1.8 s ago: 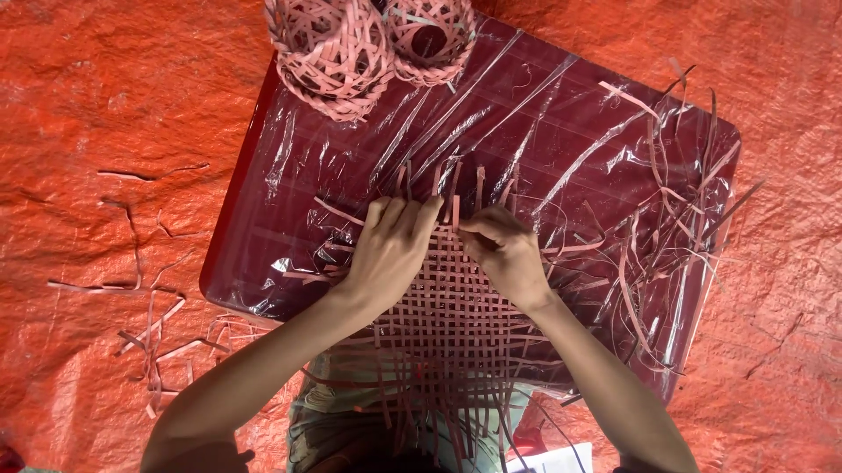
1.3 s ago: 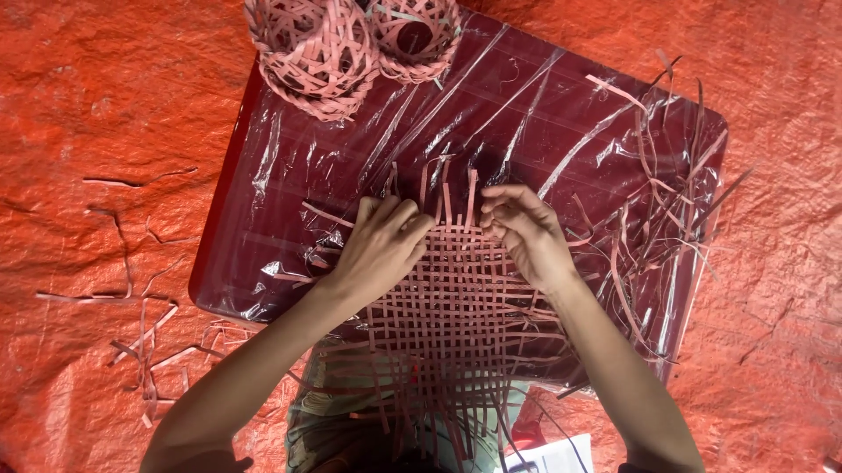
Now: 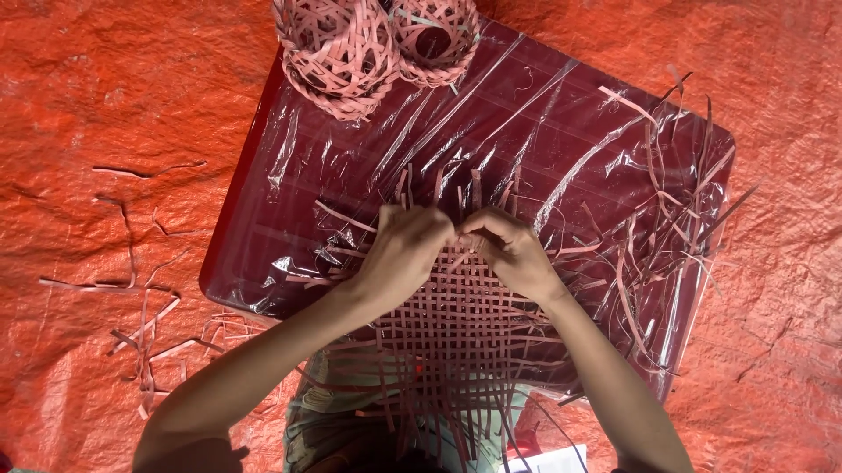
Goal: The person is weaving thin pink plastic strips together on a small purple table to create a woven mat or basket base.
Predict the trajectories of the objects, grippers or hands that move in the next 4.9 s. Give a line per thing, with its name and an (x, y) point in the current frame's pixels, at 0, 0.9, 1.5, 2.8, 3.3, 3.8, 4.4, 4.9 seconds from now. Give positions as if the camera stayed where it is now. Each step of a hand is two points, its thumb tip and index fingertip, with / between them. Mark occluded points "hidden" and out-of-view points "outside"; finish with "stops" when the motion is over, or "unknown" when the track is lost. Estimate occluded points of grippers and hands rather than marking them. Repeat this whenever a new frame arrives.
left hand: (434, 240)/(448, 243) (392, 246)/(406, 228) (422, 232)/(420, 195) (388, 252)/(396, 239) (401, 229)/(411, 203) (402, 260)/(409, 258) (397, 237)/(397, 213) (409, 247)/(432, 220)
right hand: (467, 241)/(455, 241) (463, 234)/(462, 223) (456, 250)/(440, 242) (422, 240)/(406, 226) (437, 251)/(417, 244) (422, 238)/(410, 233) (469, 256)/(457, 224) (487, 314)/(495, 279)

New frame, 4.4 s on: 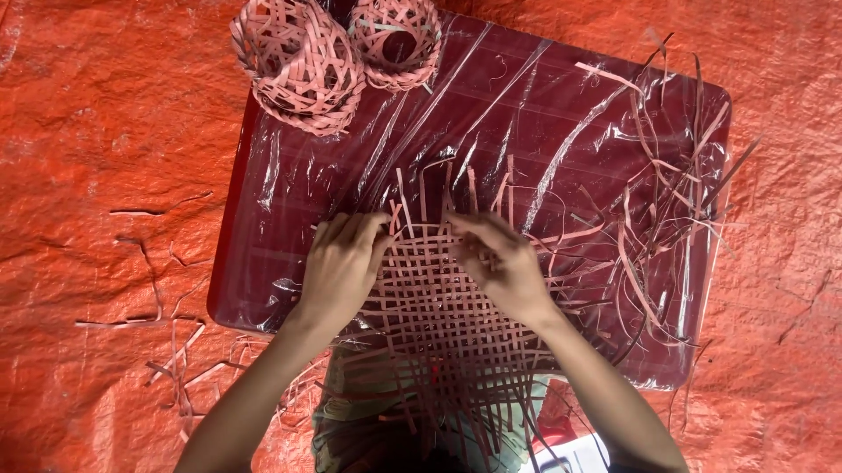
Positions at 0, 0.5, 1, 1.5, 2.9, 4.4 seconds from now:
left hand: (388, 244)/(385, 220) (403, 251)/(421, 222) (404, 244)/(422, 228) (432, 267)/(442, 219) (428, 263)/(456, 227) (440, 272)/(451, 245)
right hand: (458, 253)/(441, 224) (487, 309)/(490, 273) (489, 308)/(494, 274) (495, 318)/(493, 281) (483, 215)/(484, 206) (531, 213)/(526, 202)

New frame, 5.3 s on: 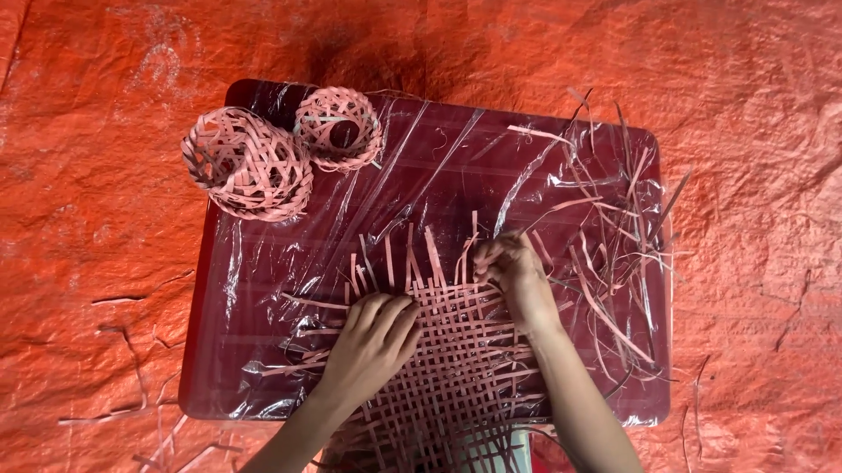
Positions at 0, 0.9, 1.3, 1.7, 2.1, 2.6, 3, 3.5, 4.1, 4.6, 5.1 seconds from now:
pink woven mat: (433, 368) (447, 353) (449, 347) (450, 348) (443, 342) (439, 341) (436, 338) (434, 339) (434, 341) (436, 337) (430, 335)
left hand: (419, 332)/(415, 307) (430, 317)/(438, 283) (440, 308)/(446, 286) (441, 307)/(452, 286) (440, 306)/(450, 276) (426, 293)/(439, 256) (377, 261)/(408, 243) (366, 285)/(364, 275) (355, 288)/(366, 280) (304, 287)/(305, 292) (351, 308)/(363, 268)
right hand: (525, 252)/(485, 257) (491, 253)/(497, 244) (494, 253)/(498, 246) (525, 252)/(540, 219) (525, 259)/(528, 239) (504, 281)/(529, 217) (496, 274)/(507, 239) (463, 316)/(470, 267) (445, 359)/(438, 287) (447, 358)/(439, 287) (443, 362)/(445, 281)

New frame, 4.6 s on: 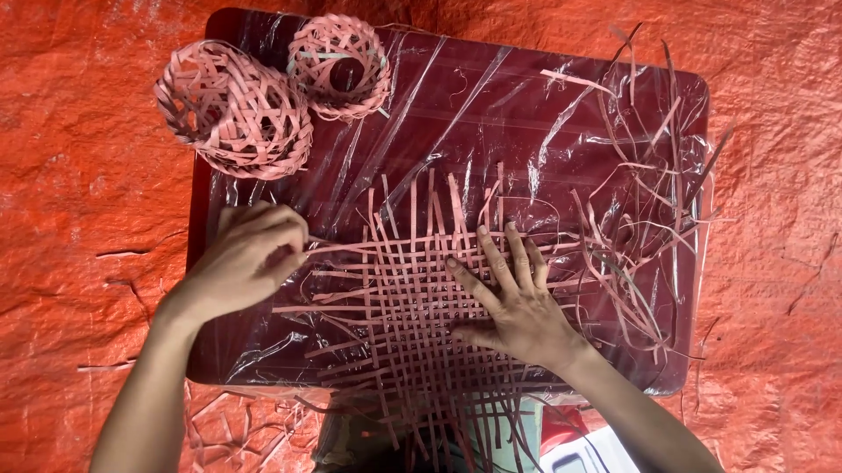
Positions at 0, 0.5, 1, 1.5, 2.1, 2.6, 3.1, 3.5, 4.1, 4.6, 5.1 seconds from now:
left hand: (297, 261)/(299, 267) (350, 285)/(361, 243) (433, 298)/(423, 239) (434, 298)/(434, 242) (433, 300)/(435, 251) (443, 263)/(444, 234) (454, 239)/(459, 239) (448, 234)/(459, 232) (462, 260)/(461, 225) (463, 280)/(462, 225) (449, 272)/(472, 243)
right hand: (452, 336)/(446, 262) (448, 342)/(452, 257) (453, 341)/(461, 245) (454, 336)/(458, 249) (452, 326)/(460, 249) (477, 253)/(477, 226) (468, 230)/(474, 211) (469, 232)/(477, 229) (469, 230)/(476, 228) (480, 235)/(479, 231) (482, 265)/(513, 226)

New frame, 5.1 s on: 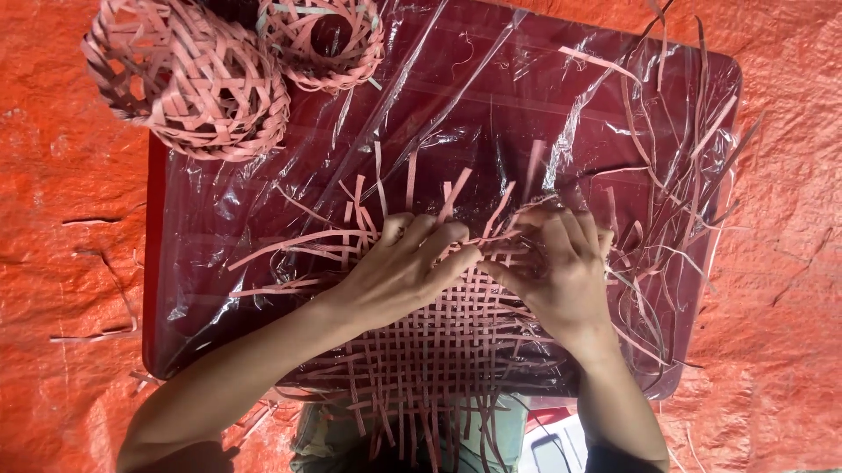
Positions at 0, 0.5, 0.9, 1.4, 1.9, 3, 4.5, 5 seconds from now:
pink woven mat: (422, 321) (413, 317) (404, 325) (331, 387) (372, 413) (440, 304) (475, 369) (469, 382)
bunch of loose pink strips: (663, 171) (663, 171) (663, 171) (663, 171) (663, 171) (663, 171) (663, 171) (616, 200)
left hand: (444, 270)/(472, 245) (443, 261)/(465, 237) (433, 270)/(469, 220) (310, 328)/(320, 305) (333, 332)/(293, 276) (383, 350)/(388, 283) (326, 373)/(317, 374) (377, 422)/(358, 404)
right hand: (482, 268)/(520, 227) (475, 270)/(518, 199) (485, 254)/(518, 197) (617, 242)/(572, 202) (637, 291)/(627, 234) (466, 297)/(499, 241) (578, 212)/(604, 121) (609, 193)/(578, 190)

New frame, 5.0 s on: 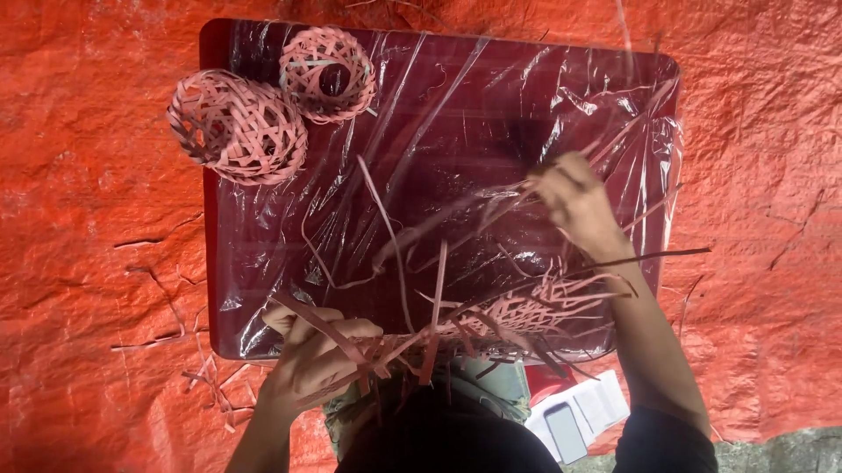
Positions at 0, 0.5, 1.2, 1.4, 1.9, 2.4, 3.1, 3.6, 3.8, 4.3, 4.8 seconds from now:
pink woven mat: (454, 331) (446, 301) (438, 297) (437, 298) (436, 321) (441, 334) (443, 328) (448, 331) (428, 301) (428, 290) (425, 289)
bunch of loose pink strips: (559, 187) (734, 180) (598, 128) (577, 135) stops
thin bent pink strip: (324, 260) (324, 260) (324, 260) (324, 260) (324, 260) (350, 240) (378, 219) (476, 195) (641, 120) (749, 179) (713, 218)
left hand: (390, 365)/(374, 350) (374, 288)/(354, 260) (369, 271)/(355, 252) (367, 280)/(357, 268) (360, 310)/(349, 319) (353, 338)/(341, 341) (360, 322)/(352, 333) (360, 318)/(349, 331) (362, 277)/(349, 250) (372, 255)/(359, 216) (349, 232)/(341, 198)
right hand: (561, 181)/(535, 181) (812, 157)/(794, 166) (585, 148)/(594, 140) (594, 146)/(611, 112) (475, 186)/(493, 181) (415, 265)/(378, 241) (442, 231)/(443, 228) (501, 234)/(497, 209) (651, 155)/(648, 164) (815, 171)/(819, 187) (750, 204)/(762, 209)

